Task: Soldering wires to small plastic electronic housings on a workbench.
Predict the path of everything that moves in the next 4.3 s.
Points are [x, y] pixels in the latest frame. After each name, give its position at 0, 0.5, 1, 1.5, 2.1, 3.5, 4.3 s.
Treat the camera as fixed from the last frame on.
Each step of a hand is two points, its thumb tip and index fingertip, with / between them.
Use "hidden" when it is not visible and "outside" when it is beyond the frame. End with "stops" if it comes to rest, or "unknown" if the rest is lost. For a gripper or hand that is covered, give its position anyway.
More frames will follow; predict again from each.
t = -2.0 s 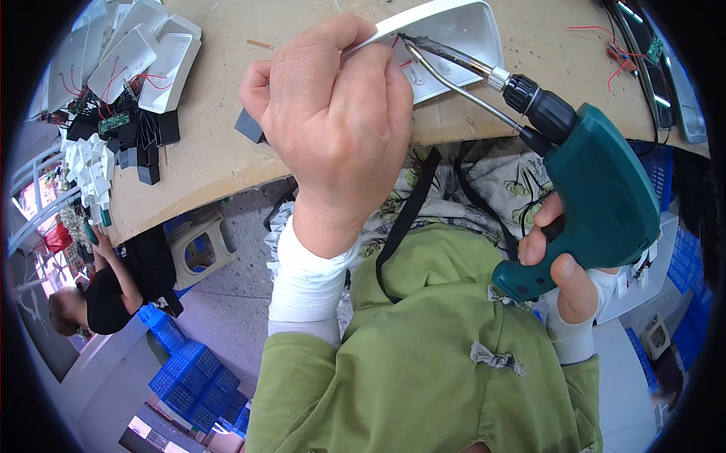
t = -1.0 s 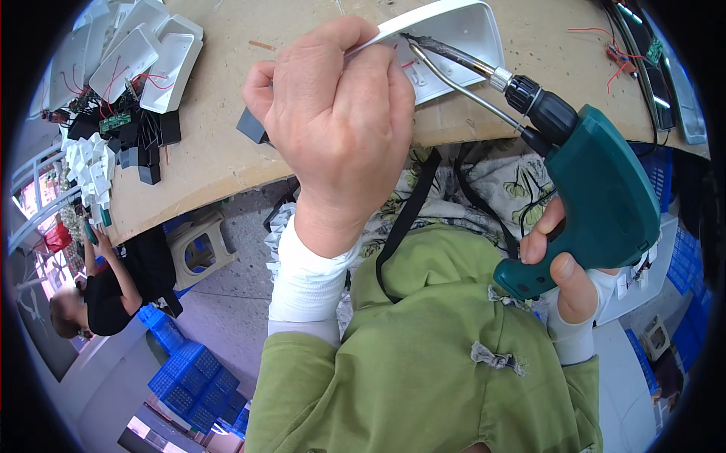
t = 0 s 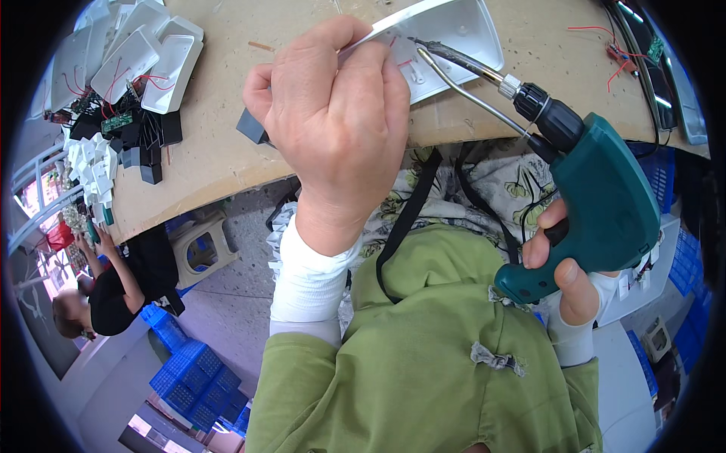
green soldering gun: [601, 193] [603, 189] [610, 191] [605, 187] [613, 206] [646, 230] [648, 226]
left hand: [380, 61]/[386, 54] [379, 64]/[383, 54] [386, 65]/[391, 54] [394, 67]/[399, 57] [395, 66]/[401, 56] [378, 44]/[375, 37] [393, 61]/[391, 47]
right hand: [557, 260]/[563, 187] [558, 257]/[570, 174] [555, 261]/[571, 180] [552, 262]/[574, 177] [564, 276]/[581, 188] [596, 295]/[604, 211] [598, 293]/[602, 210]

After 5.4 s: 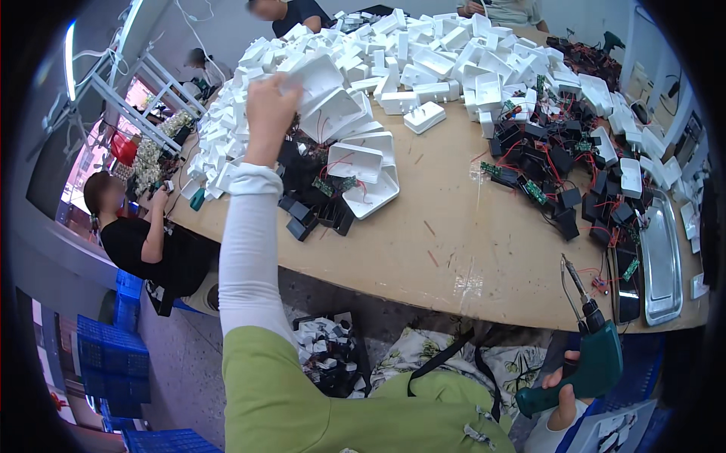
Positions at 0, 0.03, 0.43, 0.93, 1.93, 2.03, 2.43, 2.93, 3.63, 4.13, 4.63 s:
green soldering gun: [597, 353] [598, 353] [604, 346] [616, 338] [618, 367] [621, 369] [625, 370] [620, 350] [622, 349] [618, 350] [608, 348]
white plastic housing: [424, 118] [424, 118] [424, 118] [427, 114] [529, 273] stops
black box module with red wires: hidden hidden hidden hidden hidden hidden [543, 198] [422, 213] [424, 213] [413, 238] [427, 252]
left hand: [292, 81]/[281, 69] [299, 86]/[285, 72] [307, 90]/[275, 69] [438, 118]/[426, 106] [537, 273]/[543, 254] [541, 255]/[547, 238] [519, 189]/[520, 179] [417, 234]/[420, 232] [428, 242]/[426, 234] [411, 219]/[419, 209] [494, 298]/[502, 290]
right hand: [568, 383]/[585, 349] [570, 384]/[587, 349] [574, 377]/[591, 344] [588, 366]/[601, 335] [589, 395]/[601, 362] [591, 396]/[604, 364] [596, 396]/[610, 364] [593, 383]/[608, 347] [591, 385]/[606, 346] [590, 385]/[604, 347] [577, 382]/[587, 344]

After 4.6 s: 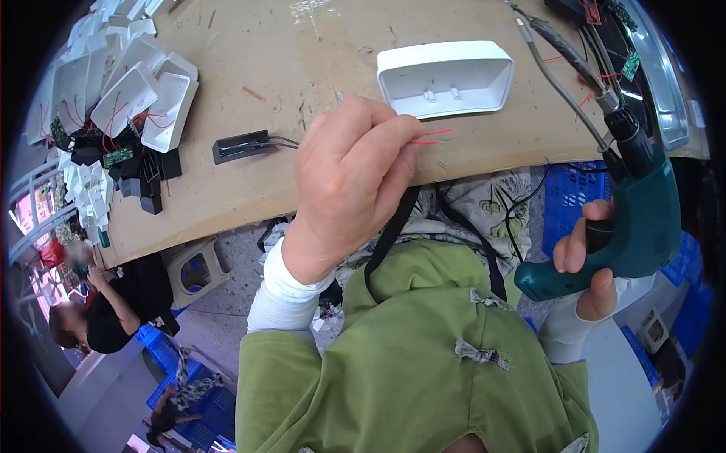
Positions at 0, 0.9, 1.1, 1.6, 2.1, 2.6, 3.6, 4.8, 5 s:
green soldering gun: [641, 210] [590, 232] [589, 229] [584, 227] [582, 222] [577, 217] [578, 215] [578, 219] [581, 223]
left hand: [409, 148]/[415, 132] [402, 105]/[405, 93] [402, 102]/[407, 89] [407, 99]/[408, 87] [409, 105]/[411, 92] [409, 106]/[411, 94] unknown
right hand: [604, 276]/[600, 187] [550, 295]/[563, 222] [546, 292]/[562, 219] [545, 288]/[562, 214] [543, 280]/[556, 212] [542, 276]/[551, 210] [538, 273]/[556, 206] [541, 278]/[540, 234] [543, 282]/[544, 232]

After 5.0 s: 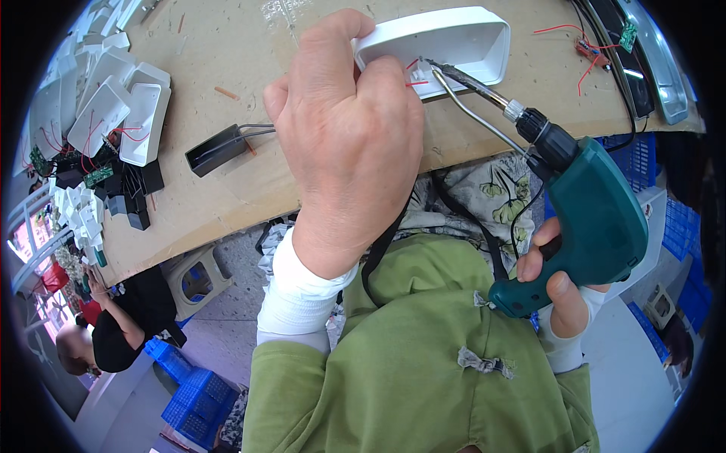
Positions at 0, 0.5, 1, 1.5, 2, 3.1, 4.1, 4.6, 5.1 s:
green soldering gun: [593, 206] [590, 201] [598, 208] [598, 208] hidden [597, 218] [578, 91] hidden hidden
black box module with red wires: [217, 151] [216, 151] [215, 152] [215, 152] hidden [217, 155] [240, 174] [238, 182] [247, 170]
right hand: [556, 273]/[553, 217] [558, 268]/[553, 207] [559, 275]/[568, 199] [562, 275]/[571, 195] unknown

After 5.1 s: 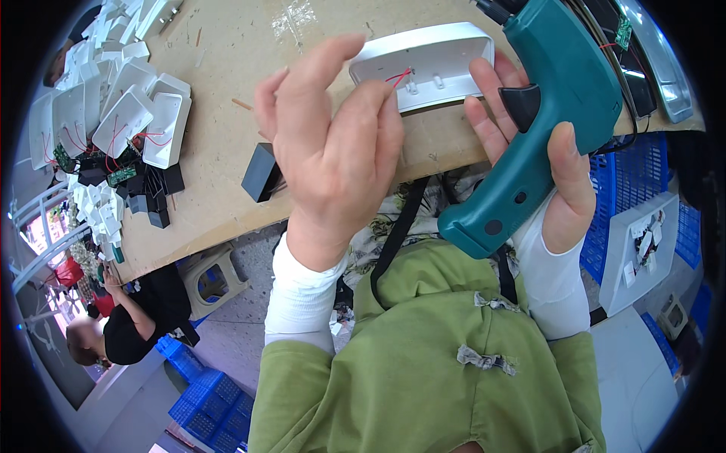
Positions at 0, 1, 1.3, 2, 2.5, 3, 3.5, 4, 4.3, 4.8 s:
green soldering gun: hidden [596, 214] [591, 195] [586, 177] [587, 177] [589, 177] [591, 177] stops
left hand: [381, 93]/[379, 81] [380, 73]/[389, 68] [379, 74]/[387, 68] [381, 73]/[389, 66] [381, 74]/[389, 68] [381, 73]/[390, 67] [389, 79]/[399, 73] [382, 75]/[391, 68] [390, 83]/[400, 73] [394, 82]/[404, 73]

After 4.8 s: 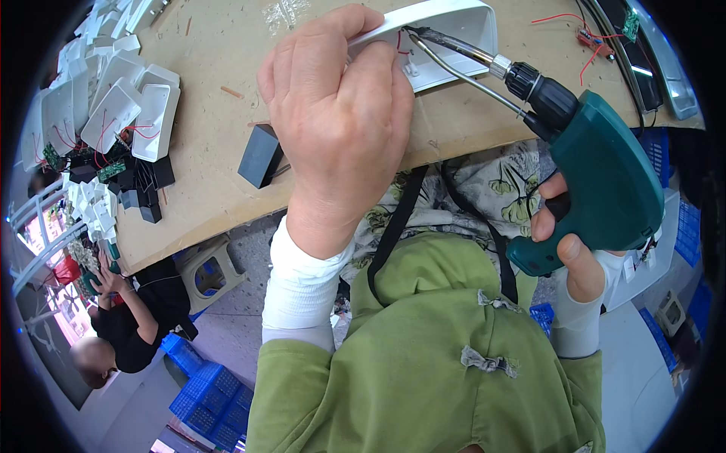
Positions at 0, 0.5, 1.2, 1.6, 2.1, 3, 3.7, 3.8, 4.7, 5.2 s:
green soldering gun: [602, 166] [607, 164] [608, 163] [608, 165] [614, 180] [617, 182] [631, 187] stops
white plastic housing: [425, 44] [427, 45] [424, 45] [425, 44] [425, 44] [422, 36] [414, 36] [415, 35] [414, 34] [412, 53]
black box module with red wires: [260, 156] [261, 156] [259, 158] [259, 158] [261, 157] [257, 158] [257, 158] [257, 158] [255, 158] [246, 164]
left hand: [390, 64]/[400, 54] [388, 58]/[394, 49] [386, 65]/[397, 55] [389, 66]/[399, 55] [390, 62]/[397, 53] [378, 47]/[378, 38] [373, 48]/[375, 36] [372, 47]/[374, 35] [363, 48]/[369, 36] [364, 60]/[339, 20]
right hand: [558, 237]/[570, 161] [561, 237]/[579, 156] [559, 239]/[577, 159] [559, 238]/[574, 164] [568, 249]/[575, 174] [573, 250]/[576, 169] [586, 257]/[583, 171] [588, 257]/[584, 171] [595, 262]/[585, 176] [603, 257]/[592, 177]

